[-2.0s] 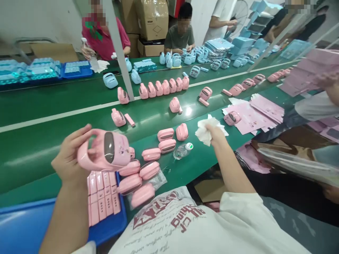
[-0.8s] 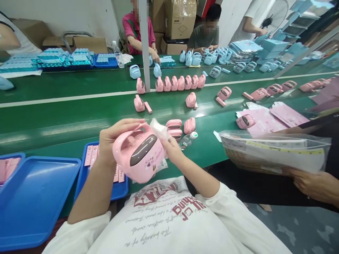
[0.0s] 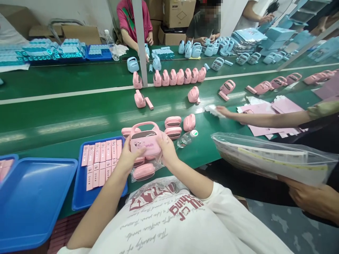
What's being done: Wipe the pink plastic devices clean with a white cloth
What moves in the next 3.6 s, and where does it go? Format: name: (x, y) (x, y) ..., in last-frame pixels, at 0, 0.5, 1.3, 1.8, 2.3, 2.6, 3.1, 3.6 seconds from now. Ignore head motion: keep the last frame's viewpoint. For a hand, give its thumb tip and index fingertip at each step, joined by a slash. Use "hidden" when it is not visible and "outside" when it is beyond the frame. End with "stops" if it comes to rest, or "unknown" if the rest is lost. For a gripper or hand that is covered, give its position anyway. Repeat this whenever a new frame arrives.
white cloth: (163, 137) (146, 133) (167, 129) (147, 147) (173, 132) (172, 128) (186, 142) (201, 154)
pink speaker with handle: (146, 142) (146, 143) (138, 130) (142, 131) (150, 138) (155, 143) (164, 150) (181, 158)
left hand: (146, 147)/(138, 134) (154, 155)/(138, 124) (127, 128)/(130, 125) (134, 128)/(152, 132) (135, 133)/(147, 131) (159, 152)/(139, 124) (169, 161)/(154, 128) (178, 165)/(174, 145)
right hand: (155, 136)/(155, 132) (145, 133)/(138, 130) (173, 130)/(154, 127) (144, 158)/(131, 154) (174, 135)/(160, 128) (175, 127)/(164, 125) (185, 142)/(177, 141) (193, 155)/(190, 155)

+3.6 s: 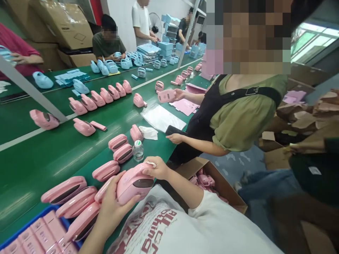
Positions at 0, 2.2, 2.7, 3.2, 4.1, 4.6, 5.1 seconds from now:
white cloth: (151, 164) (161, 149) (164, 149) (169, 149) (166, 150) (167, 144) (172, 123)
pink speaker with handle: (136, 183) (155, 156) stops
pink speaker with handle: (167, 96) (167, 96) (167, 96) (167, 96) (178, 78) (165, 74) (147, 94)
right hand: (141, 174)/(145, 171) (164, 152)/(158, 147) (165, 150)/(159, 146) (171, 149)/(166, 148) (169, 151)/(163, 149) (172, 131)/(165, 137) (175, 119)/(169, 114)

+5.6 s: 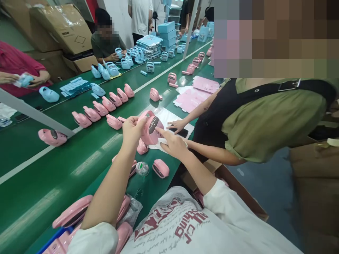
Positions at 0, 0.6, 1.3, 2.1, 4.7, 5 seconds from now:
white cloth: (177, 141) (172, 138) (174, 181) (166, 163) hidden (86, 218)
pink speaker with handle: (161, 168) (161, 168) (161, 168) (161, 171) outside outside
pink speaker with handle: (150, 128) (157, 127) (172, 111) stops
left hand: (147, 117)/(142, 122) (156, 116)/(152, 123) (153, 142)/(151, 135) outside/(102, 245) outside outside/(51, 253)
right hand: (162, 142)/(155, 129) (169, 137)/(163, 126) (175, 135)/(170, 136) (164, 165)/(164, 163) unknown

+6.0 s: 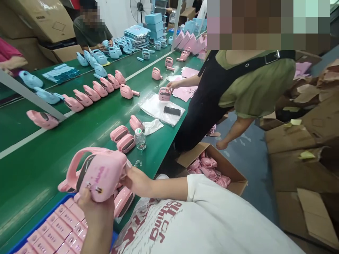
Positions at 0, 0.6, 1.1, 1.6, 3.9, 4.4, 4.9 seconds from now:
white cloth: (119, 158) (140, 150) (143, 145) (154, 165) (101, 161) (73, 222) (89, 175)
pink speaker with handle: (99, 174) (120, 162) (125, 163) (149, 177) hidden (140, 169) (140, 169)
pink rectangular microphone: hidden hidden hidden hidden (72, 213) (64, 220) (52, 229)
left hand: (90, 181)/(93, 165) (101, 168)/(114, 158) (115, 171)/(122, 164) (124, 197)/(119, 184) (61, 216)/(83, 201) unknown

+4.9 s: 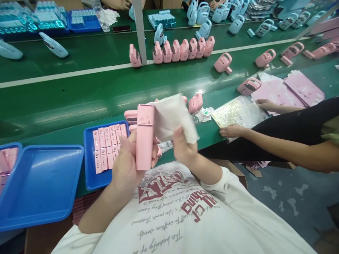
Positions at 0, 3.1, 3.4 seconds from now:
white cloth: (174, 117) hidden (204, 111)
left hand: (123, 132)/(154, 136) (152, 133)/(153, 134) (154, 134)/(154, 133)

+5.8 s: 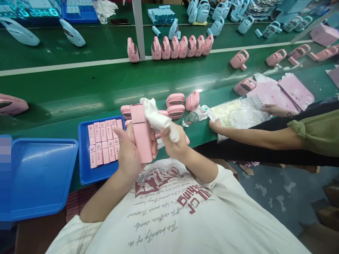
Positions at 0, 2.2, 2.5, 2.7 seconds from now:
white cloth: (158, 119) (168, 116) (155, 149) (192, 105)
pink rectangular microphone: (141, 133) (136, 134) (138, 118) (137, 129)
left hand: (117, 119)/(150, 127) (95, 122)/(145, 130) (128, 114)/(155, 132) (128, 110)/(150, 123)
right hand: (162, 130)/(146, 127) (185, 116)/(162, 109) (149, 146)/(147, 146) (202, 106)/(178, 106)

